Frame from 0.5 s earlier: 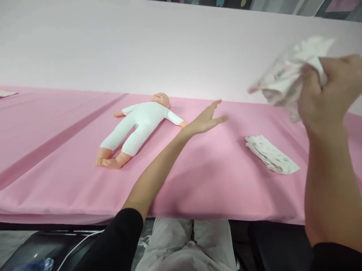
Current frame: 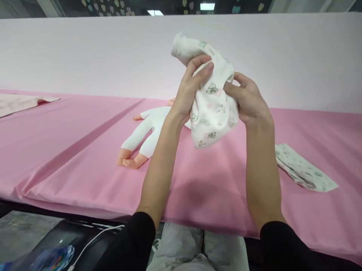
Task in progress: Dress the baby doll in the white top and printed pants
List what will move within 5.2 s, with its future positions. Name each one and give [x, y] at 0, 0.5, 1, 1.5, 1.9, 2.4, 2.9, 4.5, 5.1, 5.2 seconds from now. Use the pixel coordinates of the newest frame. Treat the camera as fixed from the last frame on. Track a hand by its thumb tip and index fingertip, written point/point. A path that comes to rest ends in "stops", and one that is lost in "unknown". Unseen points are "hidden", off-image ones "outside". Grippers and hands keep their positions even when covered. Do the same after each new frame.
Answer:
white baby top with printed pattern: [210, 98] [238, 117] [242, 130] [232, 120] [224, 134] [229, 129] [221, 134] [223, 126] [224, 133] [224, 138]
left hand: [212, 62]/[213, 62] [225, 91]/[204, 52] [241, 87]/[238, 93] [241, 87]/[247, 78] [242, 96]/[228, 108] [244, 86]/[222, 95] [236, 77]/[233, 77] [202, 100]/[187, 102] [195, 106]/[205, 107] [205, 109]/[213, 111]
right hand: [221, 77]/[221, 77] [251, 77]/[243, 90] [240, 89]/[253, 84] [239, 84]/[230, 83] [234, 87]/[243, 94] [251, 93]/[243, 88] [236, 115]/[242, 105] [286, 95]/[276, 87] [256, 85]/[244, 85] [255, 83]/[242, 85]

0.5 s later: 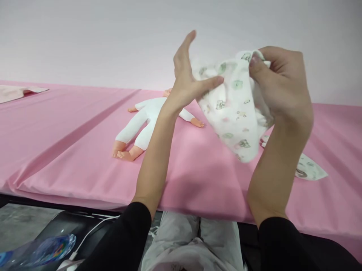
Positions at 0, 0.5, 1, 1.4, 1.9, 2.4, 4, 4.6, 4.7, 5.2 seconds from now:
white baby top with printed pattern: [235, 105] [238, 119] [228, 109] [219, 124] [225, 117] [216, 123] [219, 117] [220, 124] [220, 128] [222, 129]
left hand: [221, 77]/[199, 32] [238, 71]/[235, 78] [238, 71]/[245, 61] [239, 82]/[224, 95] [241, 69]/[218, 79] [233, 58]/[230, 60] [197, 87]/[181, 90] [190, 95]/[201, 96] [200, 98]/[209, 100] [227, 89]/[215, 98]
right hand: [250, 59]/[240, 74] [238, 73]/[251, 67] [237, 68]/[227, 66] [231, 72]/[240, 79] [249, 77]/[240, 71] [232, 103]/[239, 92] [285, 84]/[276, 74] [255, 71]/[242, 71] [253, 69]/[240, 71] [246, 73]/[242, 75]

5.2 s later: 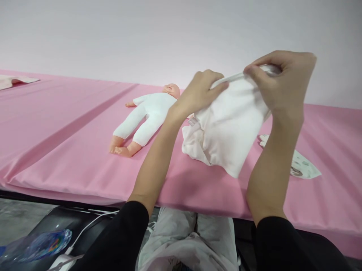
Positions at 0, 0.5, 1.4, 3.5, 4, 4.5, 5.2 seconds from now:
white baby top with printed pattern: [223, 126] [217, 116] [221, 128] [253, 89] [225, 111] [225, 142] [212, 155]
left hand: [230, 85]/[218, 95] [198, 64]/[187, 81] [232, 63]/[234, 75] [192, 46]/[200, 53] [190, 74]/[185, 84] [189, 116]/[186, 115] [205, 129]/[205, 130]
right hand: [251, 69]/[246, 71] [263, 92]/[260, 93] [243, 55]/[236, 75] unknown

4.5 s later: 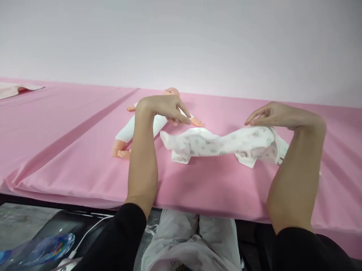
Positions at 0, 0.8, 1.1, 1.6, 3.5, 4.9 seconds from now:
white baby top with printed pattern: [223, 144] [212, 157] [216, 139] [214, 125] [211, 153] [209, 144]
left hand: [188, 120]/[185, 118] [205, 131]/[204, 132] [214, 104]/[211, 108] [178, 74]/[195, 75] [186, 126]/[183, 125] [183, 129]/[182, 120]
right hand: [248, 122]/[250, 124] [208, 137]/[213, 137] [227, 109]/[228, 111] [255, 95]/[248, 91] [238, 137]/[241, 135] [234, 136]/[232, 130]

